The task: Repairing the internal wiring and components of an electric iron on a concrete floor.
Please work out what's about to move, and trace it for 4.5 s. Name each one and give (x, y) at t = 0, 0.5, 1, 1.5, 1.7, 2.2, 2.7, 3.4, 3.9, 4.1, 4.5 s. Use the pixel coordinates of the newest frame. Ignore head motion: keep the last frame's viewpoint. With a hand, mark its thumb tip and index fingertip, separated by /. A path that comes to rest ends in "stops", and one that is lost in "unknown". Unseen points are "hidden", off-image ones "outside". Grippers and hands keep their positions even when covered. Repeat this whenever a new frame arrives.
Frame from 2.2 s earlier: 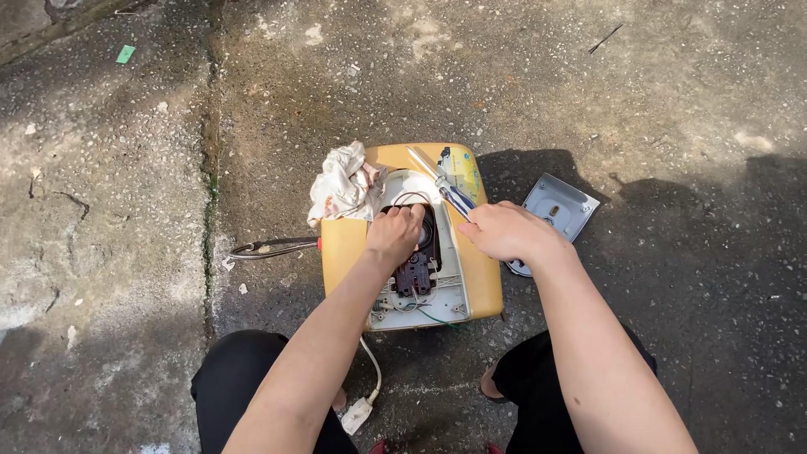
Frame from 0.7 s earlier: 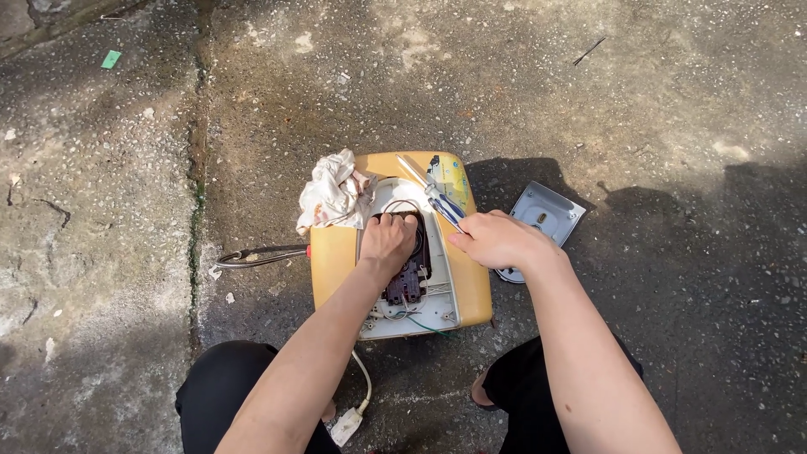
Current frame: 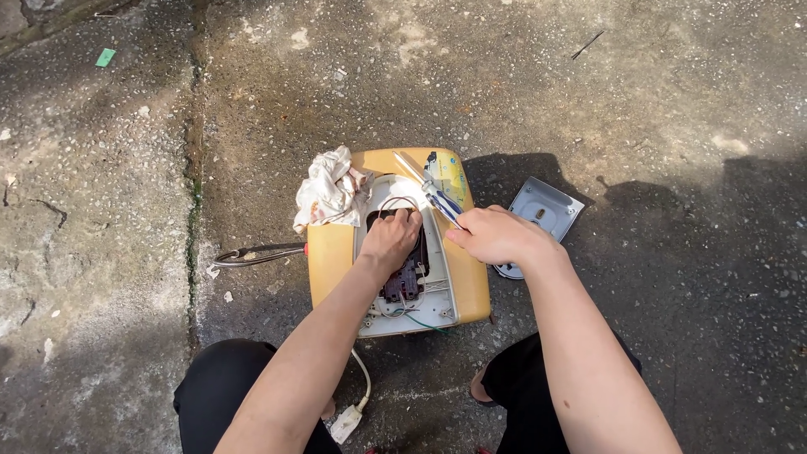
left hand: (402, 234)/(407, 228) (407, 236)/(410, 231) (406, 226)/(411, 220) (379, 211)/(375, 206) (378, 217)/(374, 209) (386, 236)/(398, 231) (388, 228)/(394, 226) (392, 227)/(401, 221) (386, 230)/(398, 226) (387, 226)/(399, 224) (386, 238)/(396, 237)
right hand: (458, 234)/(478, 255) (458, 237)/(478, 256) (457, 235)/(475, 254) (379, 237)/(391, 241) (381, 246)/(394, 242) (389, 250)/(405, 246) (400, 239)/(404, 241) stops

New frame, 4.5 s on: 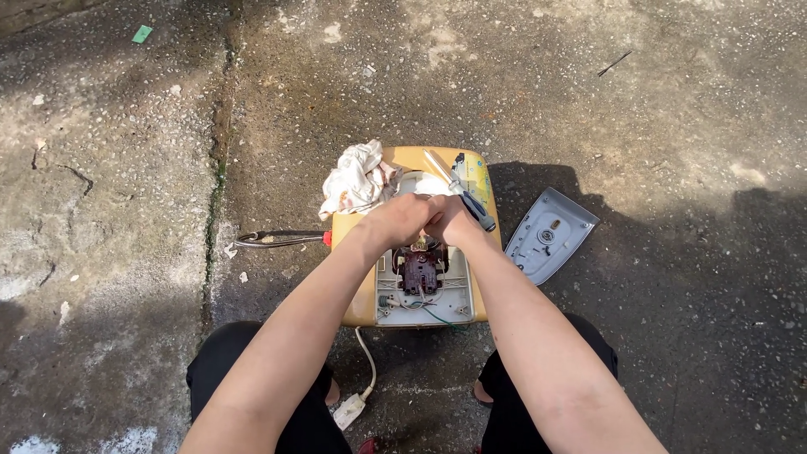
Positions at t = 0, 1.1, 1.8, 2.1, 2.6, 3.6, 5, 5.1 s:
left hand: (418, 223)/(428, 223) (424, 212)/(421, 208) (428, 206)/(427, 198) (426, 208)/(430, 204) (414, 207)/(421, 197) (420, 213)/(424, 196) (433, 213)/(427, 210) (431, 214)/(425, 215)
right hand: (429, 224)/(432, 225) (433, 224)/(440, 232) (436, 215)/(438, 224) (434, 221)/(435, 228) (424, 224)/(429, 233) (433, 231)/(434, 223) (450, 226)/(447, 220) (431, 222)/(440, 224)

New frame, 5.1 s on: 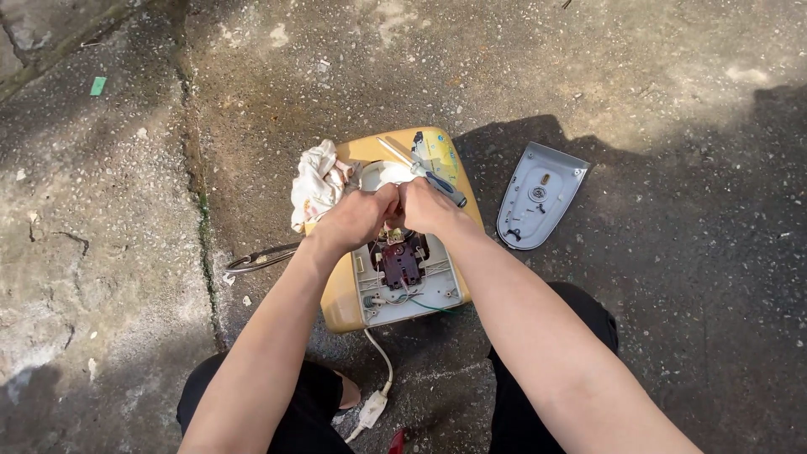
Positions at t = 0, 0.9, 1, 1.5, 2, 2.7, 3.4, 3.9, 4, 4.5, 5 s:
small metal wrench: hidden hidden hidden hidden hidden (329, 199) (350, 203) (351, 219) (339, 263) (328, 271) (324, 277)
left hand: (388, 209)/(383, 212) (386, 210)/(389, 206) (381, 210)/(388, 207) (379, 214)/(383, 216) (373, 188)/(367, 182) (333, 190)/(321, 183) (354, 198)/(341, 195) (326, 183)/(325, 178) (340, 196)/(342, 192) (375, 230)/(367, 233) (359, 228)/(359, 228)
right hand: (391, 218)/(403, 217) (387, 219)/(402, 218) (387, 220)/(402, 219) (395, 219)/(407, 219) (390, 236)/(394, 228) (404, 222)/(405, 218) (400, 215)/(412, 217) stops

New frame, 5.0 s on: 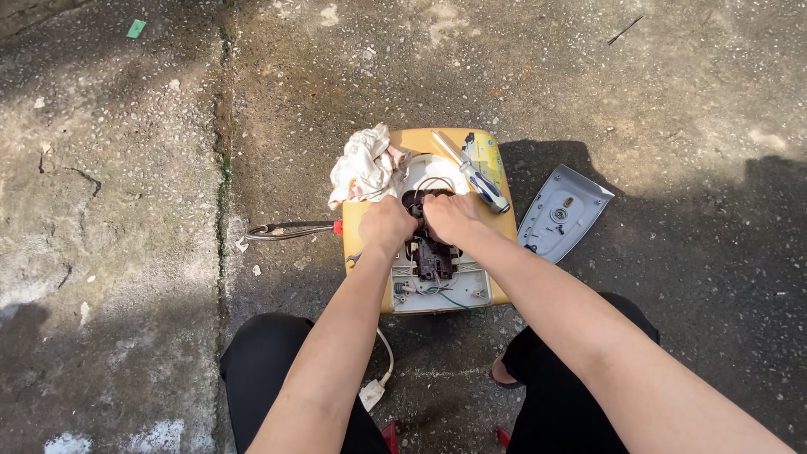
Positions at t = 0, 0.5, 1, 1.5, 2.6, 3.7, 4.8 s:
small metal wrench: (356, 259) (358, 257) (357, 257) (443, 159) hidden hidden hidden
left hand: (400, 216)/(397, 217) (401, 217)/(401, 218) (417, 223)/(399, 217) (453, 158)/(446, 166) (440, 202)/(442, 203) (435, 207)/(435, 205) (429, 208)/(435, 212)

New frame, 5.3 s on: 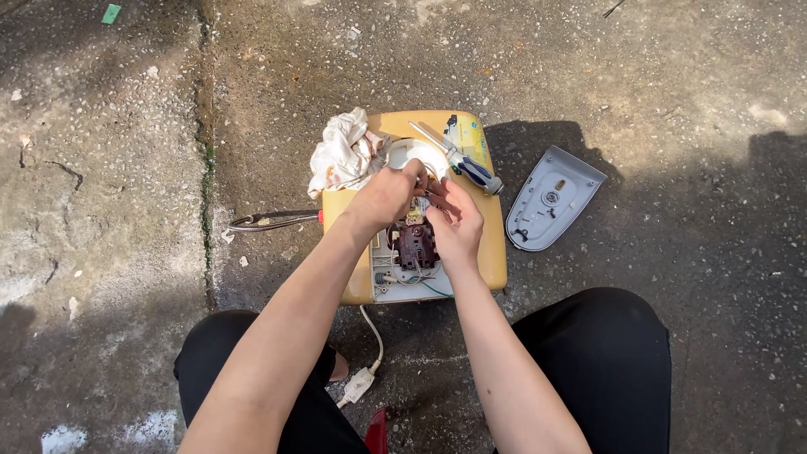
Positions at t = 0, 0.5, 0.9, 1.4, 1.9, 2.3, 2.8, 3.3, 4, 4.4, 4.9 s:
left hand: (423, 193)/(415, 182) (408, 199)/(414, 209) (422, 197)/(415, 186) (412, 197)/(418, 206) (416, 199)/(422, 189) (395, 161)/(391, 155) (391, 162)/(387, 155) (395, 193)/(403, 201) (383, 166)/(381, 157) (382, 169)/(382, 163) (389, 173)/(388, 166)
right hand: (429, 211)/(444, 181) (412, 208)/(422, 206) (413, 201)/(423, 209) (415, 201)/(423, 209) (420, 206)/(430, 209) (382, 260)/(422, 237) (378, 257)/(419, 239) (419, 209)/(417, 197) stops

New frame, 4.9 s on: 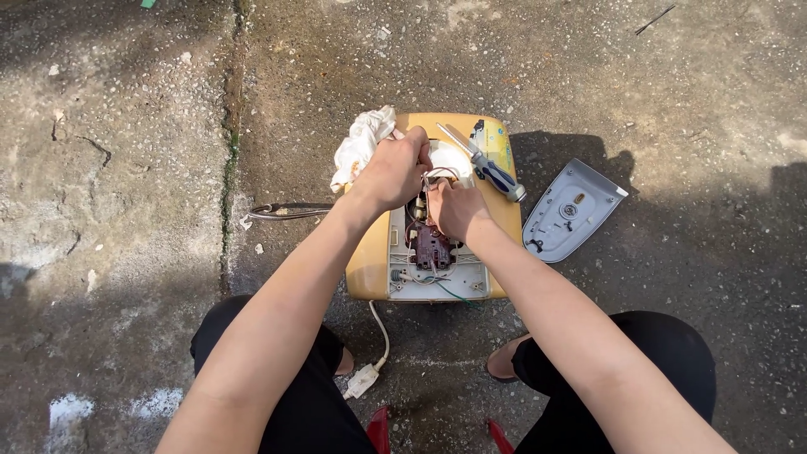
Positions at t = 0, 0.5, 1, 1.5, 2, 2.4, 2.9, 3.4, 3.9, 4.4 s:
small metal wrench: (424, 177) (423, 168) (407, 143) (412, 148) (408, 136) (416, 145) (430, 139) (432, 138) (432, 137) (448, 149)
brass-colored metal mounting bracket: (430, 211) (430, 211) (430, 211) (441, 204) (496, 151) (591, 205) (545, 234) (543, 234) (551, 234) (551, 234)
left hand: (421, 169)/(421, 162) (416, 159)/(415, 151) (395, 139)/(389, 128) (401, 145)/(395, 133) (399, 132)/(394, 120) (406, 135)/(402, 125) (423, 128)/(418, 122) (420, 125)/(418, 121) (418, 122)/(416, 118) (443, 137)/(441, 129)
right hand: (442, 203)/(443, 200) (445, 183)/(449, 183) (487, 184)/(489, 172) (426, 212)/(459, 221) (497, 146)/(487, 163) (585, 197)/(584, 210) (546, 233)/(542, 241) (549, 238)/(550, 239) (567, 239)/(567, 244) (610, 109)/(611, 108)

